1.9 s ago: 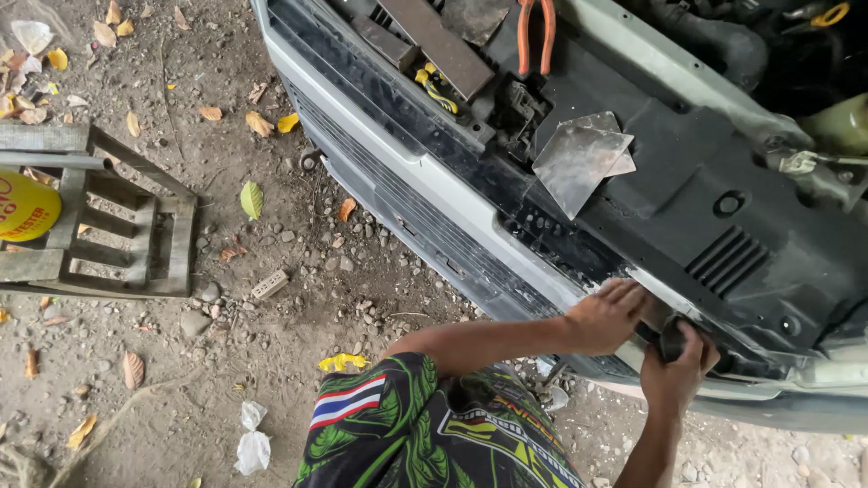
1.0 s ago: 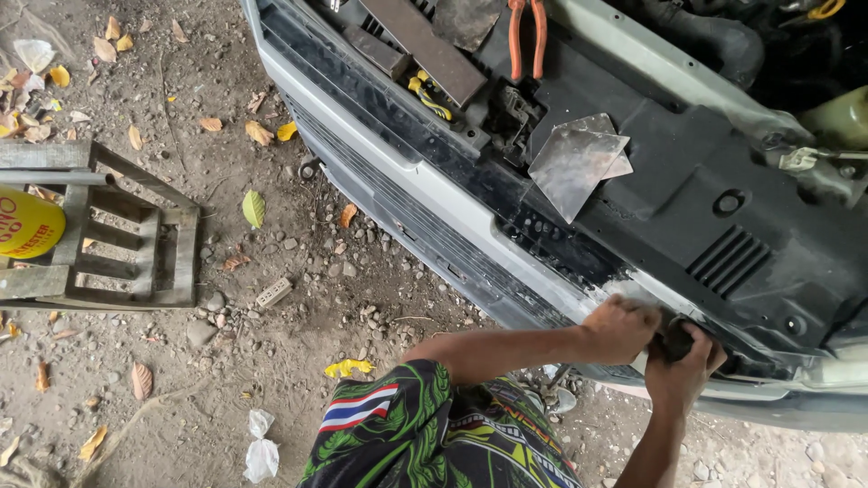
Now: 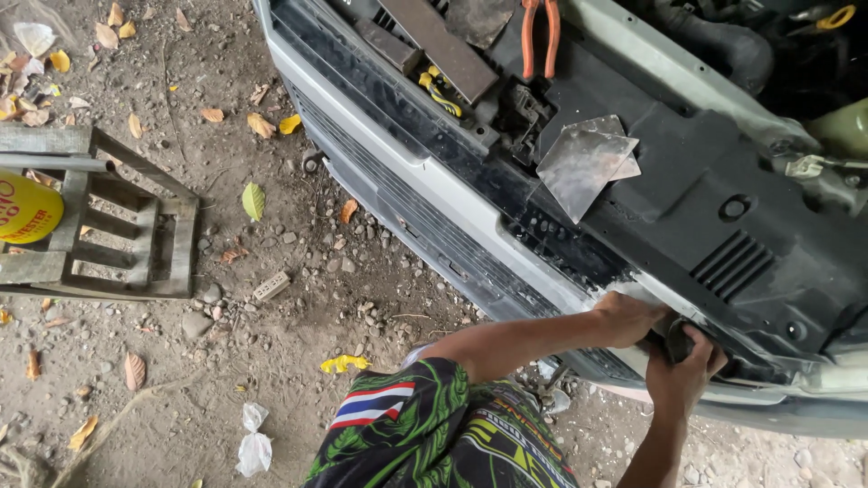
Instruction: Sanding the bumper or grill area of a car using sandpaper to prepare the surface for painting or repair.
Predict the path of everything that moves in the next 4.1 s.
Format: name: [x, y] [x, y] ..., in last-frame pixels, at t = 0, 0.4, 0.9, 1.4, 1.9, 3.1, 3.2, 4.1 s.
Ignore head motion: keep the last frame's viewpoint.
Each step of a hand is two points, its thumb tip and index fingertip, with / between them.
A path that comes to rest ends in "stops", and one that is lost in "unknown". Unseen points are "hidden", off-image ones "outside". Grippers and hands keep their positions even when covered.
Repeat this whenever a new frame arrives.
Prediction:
dark folded sandpaper pad: [677, 340] [683, 339] [681, 339] [689, 342] [686, 340] [691, 327] [694, 324] [681, 333]
left hand: [651, 333]/[671, 311] [644, 332]/[666, 303] [647, 350]/[666, 307] [647, 351]/[677, 302] [655, 341]/[670, 304] [638, 357]/[629, 330] [631, 358]/[618, 329] [617, 346]/[643, 289]
right hand: [659, 343]/[687, 329] [653, 341]/[697, 325] [652, 341]/[694, 325] [659, 344]/[698, 330] [661, 340]/[700, 326] [670, 330]/[705, 315] [669, 328]/[705, 314] [652, 337]/[690, 323]

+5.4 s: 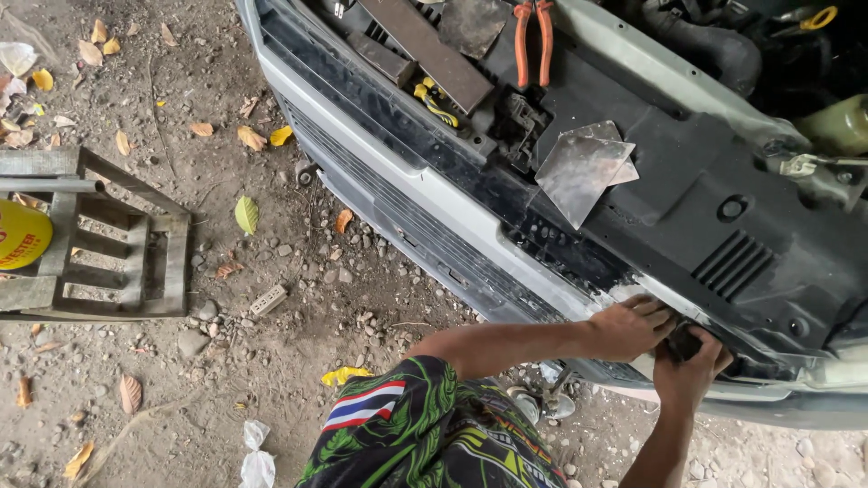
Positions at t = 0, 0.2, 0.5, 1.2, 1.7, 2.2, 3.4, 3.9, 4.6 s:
dark folded sandpaper pad: [684, 342] [684, 343] [683, 341] [680, 337] [672, 335] [683, 338] [575, 288] [625, 301] [613, 296]
left hand: [649, 342]/[675, 318] [651, 347]/[678, 315] [638, 349]/[672, 315] [619, 341]/[647, 293] [634, 358]/[647, 319] [636, 375]/[666, 317] [557, 300]/[578, 255] [558, 307]/[586, 255] [557, 313]/[585, 254]
right hand: [660, 340]/[697, 329] [664, 341]/[695, 332] [659, 340]/[695, 328] [653, 340]/[689, 325] [645, 336]/[684, 322] [654, 342]/[693, 327] [576, 306]/[590, 268] [615, 318]/[632, 283] [600, 310]/[617, 276]

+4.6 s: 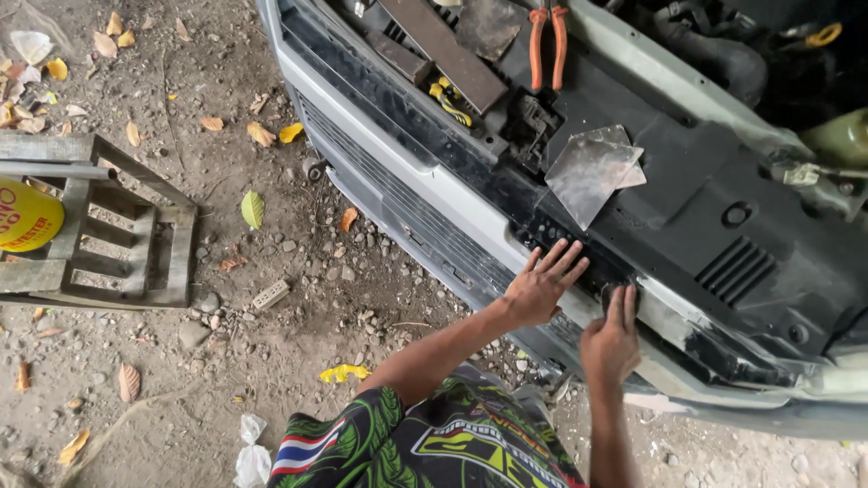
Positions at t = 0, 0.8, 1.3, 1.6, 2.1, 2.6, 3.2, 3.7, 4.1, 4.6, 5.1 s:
dark folded sandpaper pad: [613, 300] [591, 286] [598, 292] [595, 293] [579, 277] [593, 282] [594, 288] [576, 280] [585, 280] [593, 281] [584, 275]
left hand: [557, 316]/[587, 258] [555, 304]/[594, 263] stops
right hand: [600, 313]/[617, 280] [581, 308]/[606, 272] [587, 310]/[605, 274] [581, 314]/[604, 275] [567, 287]/[586, 256] [580, 300]/[603, 264] [581, 308]/[598, 271] [569, 296]/[588, 259] [573, 297]/[588, 258] [580, 300]/[609, 269] [570, 297]/[594, 258]

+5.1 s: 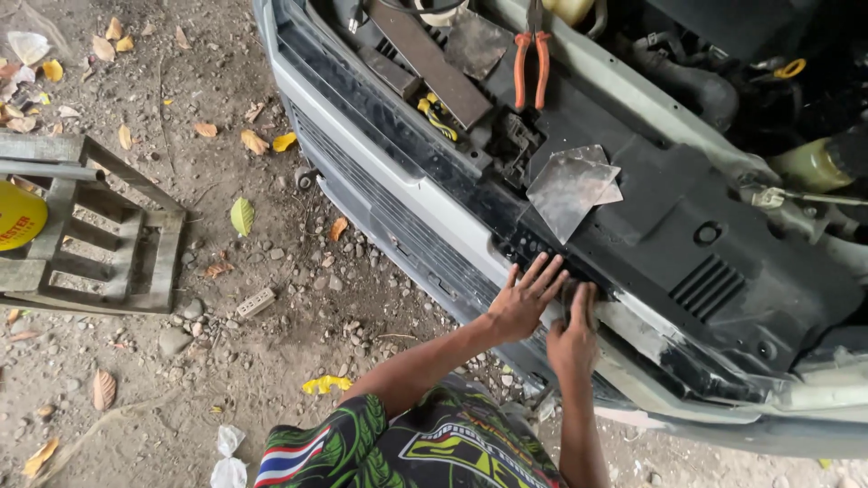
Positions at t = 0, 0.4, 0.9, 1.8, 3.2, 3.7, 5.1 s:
dark folded sandpaper pad: [574, 297] [589, 312] [569, 295] [707, 364] [697, 330] [706, 338] [671, 326]
left hand: [540, 321]/[566, 272] [536, 320]/[564, 272] [551, 319]/[566, 269] [642, 412]/[667, 379] [640, 405]/[653, 364] [598, 343]/[601, 308] [586, 361]/[606, 310]
right hand: [560, 318]/[584, 280] [572, 323]/[598, 291] [560, 310]/[577, 274] [675, 374]/[706, 345] [679, 341]/[704, 308] [685, 347]/[714, 315] [658, 340]/[672, 307]

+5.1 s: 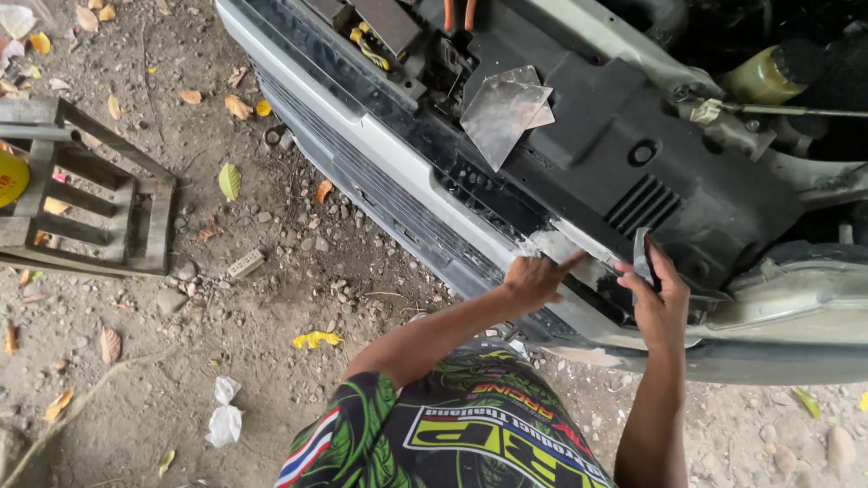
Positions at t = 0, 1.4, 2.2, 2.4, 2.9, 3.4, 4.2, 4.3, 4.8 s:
dark folded sandpaper pad: [643, 256] [643, 251] [640, 252] [623, 248] [623, 247] [625, 245] [655, 245] [649, 242] [635, 242]
left hand: [564, 301]/[584, 249] [587, 305]/[592, 259] [528, 267]/[542, 223] [541, 287]/[582, 250] [533, 256]/[554, 223] [523, 253]/[554, 219] [478, 236]/[500, 195] [517, 244]/[525, 211] [538, 254]/[546, 223]
right hand: [629, 271]/[643, 237] [630, 267]/[645, 230] [624, 269]/[643, 232] [613, 267]/[627, 226] [609, 266]/[624, 226] [611, 265]/[625, 226] [636, 262]/[655, 225] [633, 259]/[652, 224] [619, 263]/[634, 224]

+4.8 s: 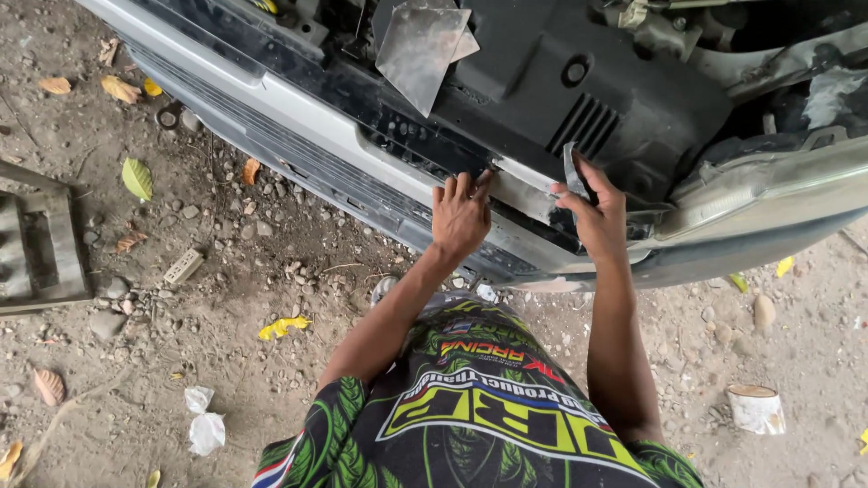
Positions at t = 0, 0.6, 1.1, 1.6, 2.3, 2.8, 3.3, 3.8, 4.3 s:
dark folded sandpaper pad: [575, 172] [577, 181] [570, 186] [569, 184] [569, 182] [572, 170] [570, 201] [505, 194] [520, 209]
left hand: [484, 203]/[486, 170] [473, 179]/[475, 184] [473, 174]/[468, 189] [479, 187]/[477, 185] [566, 264]/[559, 206] [565, 301]/[571, 251] [523, 257]/[521, 214] [424, 182]/[409, 135] [420, 198]/[410, 142]
right hand: [564, 197]/[572, 154] [565, 199]/[571, 158] [564, 209]/[570, 162] [560, 204]/[566, 163] [558, 199]/[564, 160] [562, 191]/[572, 151] [560, 220]/[571, 181] [491, 208]/[503, 181] [502, 212]/[512, 177]

